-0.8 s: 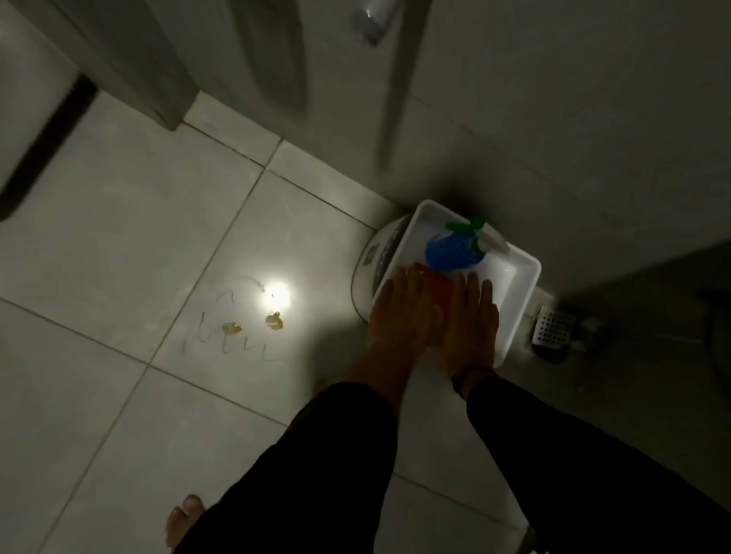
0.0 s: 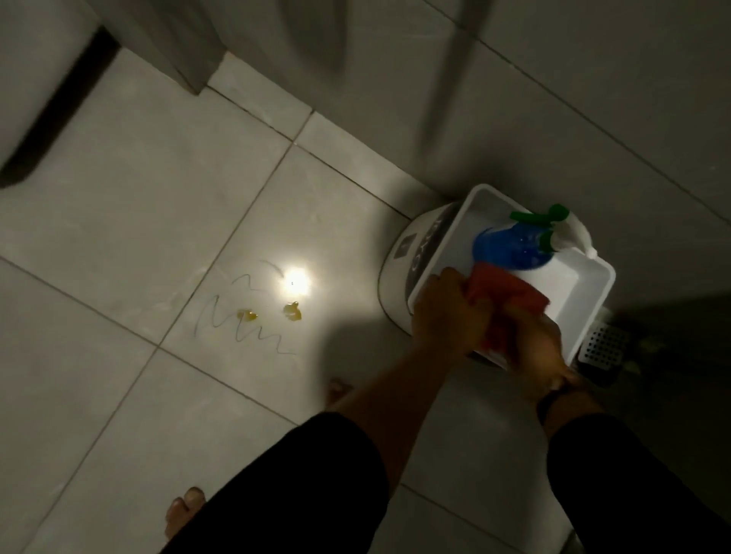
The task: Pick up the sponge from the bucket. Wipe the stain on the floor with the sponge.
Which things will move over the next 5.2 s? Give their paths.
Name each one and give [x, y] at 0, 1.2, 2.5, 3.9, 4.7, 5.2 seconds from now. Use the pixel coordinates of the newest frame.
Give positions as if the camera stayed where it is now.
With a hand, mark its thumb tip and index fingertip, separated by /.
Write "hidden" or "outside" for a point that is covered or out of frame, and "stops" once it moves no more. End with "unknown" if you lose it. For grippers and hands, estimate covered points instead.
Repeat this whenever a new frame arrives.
red sponge: [503, 304] [232, 271] [248, 392] [245, 309] [223, 400] [188, 298]
left hand: [484, 290]/[469, 286] [176, 371]/[156, 351] [177, 371]/[151, 352] [177, 371]/[153, 352] [172, 372]/[146, 354] [174, 373]/[146, 355]
right hand: [500, 304]/[506, 290] [227, 283]/[234, 249] [255, 393]/[241, 368] [241, 313]/[248, 282] [236, 417]/[219, 390] [194, 308]/[191, 279]

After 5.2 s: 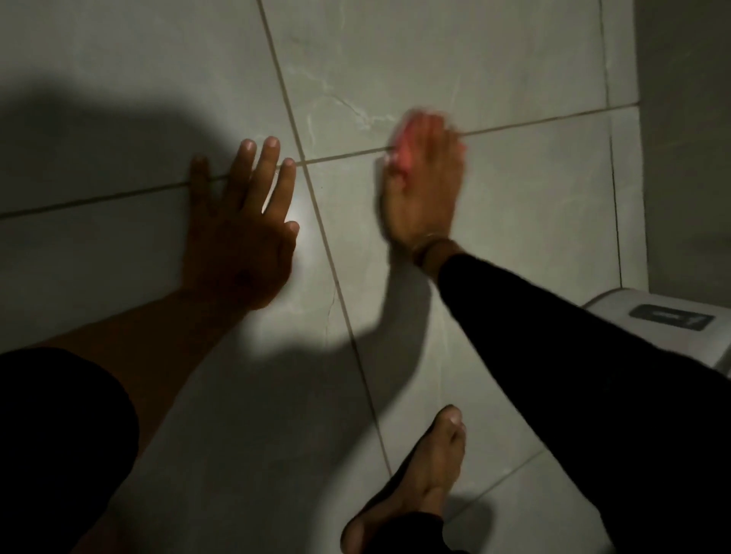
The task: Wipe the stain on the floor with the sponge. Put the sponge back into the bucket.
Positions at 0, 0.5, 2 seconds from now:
red sponge: [418, 145] [470, 227] outside
left hand: [289, 225]/[280, 158] [288, 225]/[280, 161] outside
right hand: [397, 166]/[430, 126] [424, 242]/[461, 214] outside

